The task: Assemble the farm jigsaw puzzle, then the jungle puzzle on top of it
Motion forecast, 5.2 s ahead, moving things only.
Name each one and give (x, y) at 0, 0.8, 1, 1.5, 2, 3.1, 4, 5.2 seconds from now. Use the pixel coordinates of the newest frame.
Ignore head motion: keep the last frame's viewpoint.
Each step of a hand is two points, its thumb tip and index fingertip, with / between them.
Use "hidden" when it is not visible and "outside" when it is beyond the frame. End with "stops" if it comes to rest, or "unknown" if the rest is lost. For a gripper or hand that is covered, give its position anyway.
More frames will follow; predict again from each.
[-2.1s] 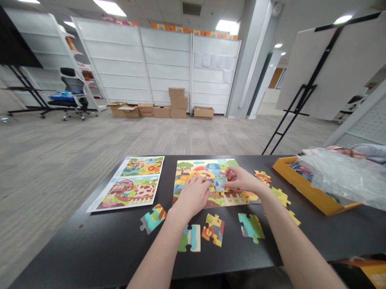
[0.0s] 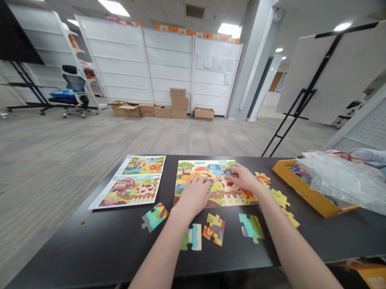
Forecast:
left hand: (212, 193)/(211, 187) (211, 191)/(212, 186) (211, 192)/(212, 186) (211, 191)/(211, 186) (212, 191)/(211, 186) (211, 191)/(211, 187) (211, 191)/(212, 186) (205, 203)/(206, 201)
right hand: (226, 176)/(224, 172) (226, 175)/(223, 172) (227, 176)/(223, 172) (227, 176)/(224, 173) (226, 175)/(222, 175) (233, 176)/(229, 169) (226, 177)/(220, 171) (232, 170)/(230, 168)

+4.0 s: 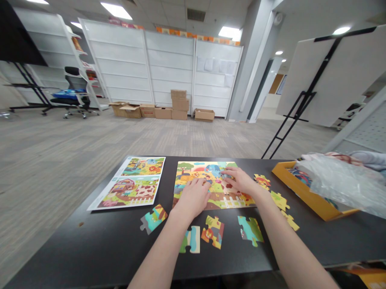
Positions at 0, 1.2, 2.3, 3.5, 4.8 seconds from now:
yellow, orange and brown puzzle piece: (213, 231) (213, 231) (215, 233) (200, 182) (232, 196)
left hand: (210, 193)/(211, 188) (204, 205)/(205, 203) (208, 244)/(213, 220) (205, 194)/(205, 191) (230, 206)/(232, 187)
right hand: (225, 179)/(220, 173) (232, 172)/(229, 170) (228, 172)/(228, 173) (224, 182)/(227, 181) (231, 192)/(230, 189)

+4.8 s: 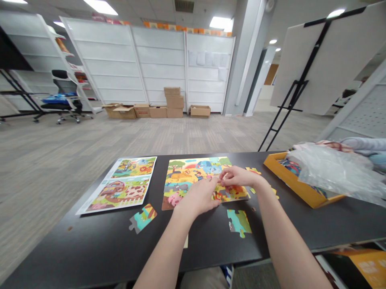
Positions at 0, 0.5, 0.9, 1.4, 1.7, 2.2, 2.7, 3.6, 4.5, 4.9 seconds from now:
yellow, orange and brown puzzle piece: (220, 191) (217, 188) (224, 177) (236, 180) stops
orange lion mane puzzle piece: (254, 171) (254, 171) hidden hidden hidden hidden hidden (251, 174) (223, 183) (223, 183)
left hand: (219, 201)/(221, 182) (209, 193)/(219, 176) (212, 192)/(217, 175) (221, 198)/(224, 195) (237, 208)/(235, 199) (241, 207)/(242, 203) (242, 208)/(242, 205) (223, 199)/(227, 191) (212, 190)/(214, 182) (219, 197)/(218, 190)
right hand: (220, 187)/(220, 184) (216, 182)/(218, 182) (222, 171)/(222, 169) (234, 179)/(232, 171) (234, 179)/(233, 173) (234, 180)/(231, 173) (235, 178)/(232, 174) (248, 174)/(253, 171) (221, 177)/(224, 176) (222, 177)/(223, 177)

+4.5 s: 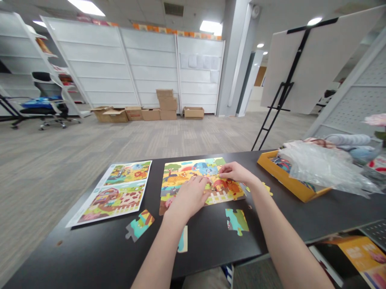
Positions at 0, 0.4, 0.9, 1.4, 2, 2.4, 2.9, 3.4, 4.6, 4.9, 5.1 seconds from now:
orange lion mane puzzle piece: (220, 184) (219, 184) (219, 184) (219, 183) (219, 184) (219, 183) (220, 183) (219, 183) (216, 179) (209, 178) (205, 179)
left hand: (209, 191)/(210, 183) (216, 198)/(215, 191) (216, 196)/(214, 190) (216, 196)/(214, 188) (215, 192)/(216, 187) (215, 193)/(216, 187) (218, 193)/(215, 192) (218, 193)/(216, 192) (210, 185)/(210, 181) (203, 182)/(208, 172) (205, 184)/(208, 170)
right hand: (217, 177)/(220, 177) (219, 177)/(219, 177) (222, 179)/(223, 176) (224, 182)/(221, 178) (227, 180)/(221, 176) (227, 180)/(222, 178) (225, 181)/(220, 179) (227, 181)/(221, 179) (220, 171)/(219, 168) (211, 174)/(209, 169) (206, 178)/(204, 170)

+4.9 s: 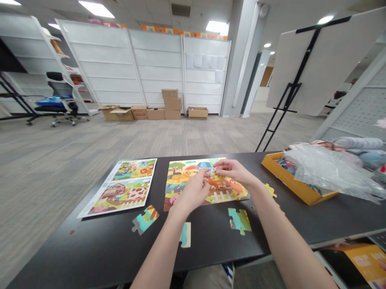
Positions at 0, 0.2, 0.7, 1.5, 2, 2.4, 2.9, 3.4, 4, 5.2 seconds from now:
orange lion mane puzzle piece: (213, 177) (209, 178) (211, 181) (221, 184) (222, 184) (223, 185) (223, 184) stops
left hand: (206, 181)/(211, 171) (209, 183)/(212, 169) (207, 181)/(209, 179) (214, 198)/(217, 187) (220, 202)/(222, 196) (220, 201)/(222, 196) (225, 201)/(223, 199) (226, 201)/(227, 200) (227, 202)/(227, 195) (227, 200)/(227, 194)
right hand: (215, 173)/(213, 168) (210, 177)/(208, 169) (212, 173)/(212, 172) (221, 184)/(221, 182) (224, 182)/(226, 179) (227, 184)/(232, 181) (227, 182)/(231, 180) (226, 183)/(232, 184) (226, 188)/(234, 186) (275, 169)/(276, 175)

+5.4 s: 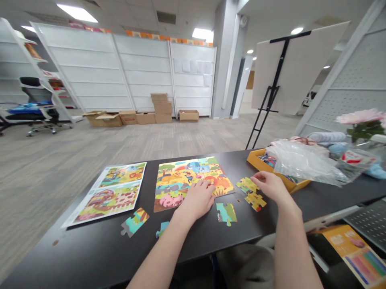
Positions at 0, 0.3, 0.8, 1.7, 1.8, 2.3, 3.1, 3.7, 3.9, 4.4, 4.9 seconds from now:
teal puzzle piece with grey tab: (134, 222) (134, 222) (134, 222) (147, 208) (150, 205) (165, 201) (160, 201) (159, 202) (160, 202) (160, 201) hidden
green and blue puzzle piece with cream edge: (163, 230) (163, 230) (163, 230) (163, 230) (163, 230) (163, 230) (163, 230) (163, 230) (163, 230) (165, 235) (163, 219)
left hand: (214, 196)/(214, 191) (213, 193)/(214, 192) (155, 184)/(156, 187) (138, 224)/(145, 203) (144, 219)/(151, 199) (156, 210)/(164, 192) (160, 211)/(164, 195) (162, 210)/(165, 197) (164, 210)/(165, 199) (165, 208)/(165, 195) (170, 202)/(172, 199)
right hand: (250, 175)/(253, 179) (252, 198)/(257, 192) (250, 204)/(252, 194) (172, 193)/(173, 191) (164, 196)/(165, 194) (170, 204)/(169, 198) (174, 193)/(174, 183) (170, 199)/(170, 193) (171, 210)/(171, 203) (179, 251)/(176, 226) (175, 218)/(175, 211)

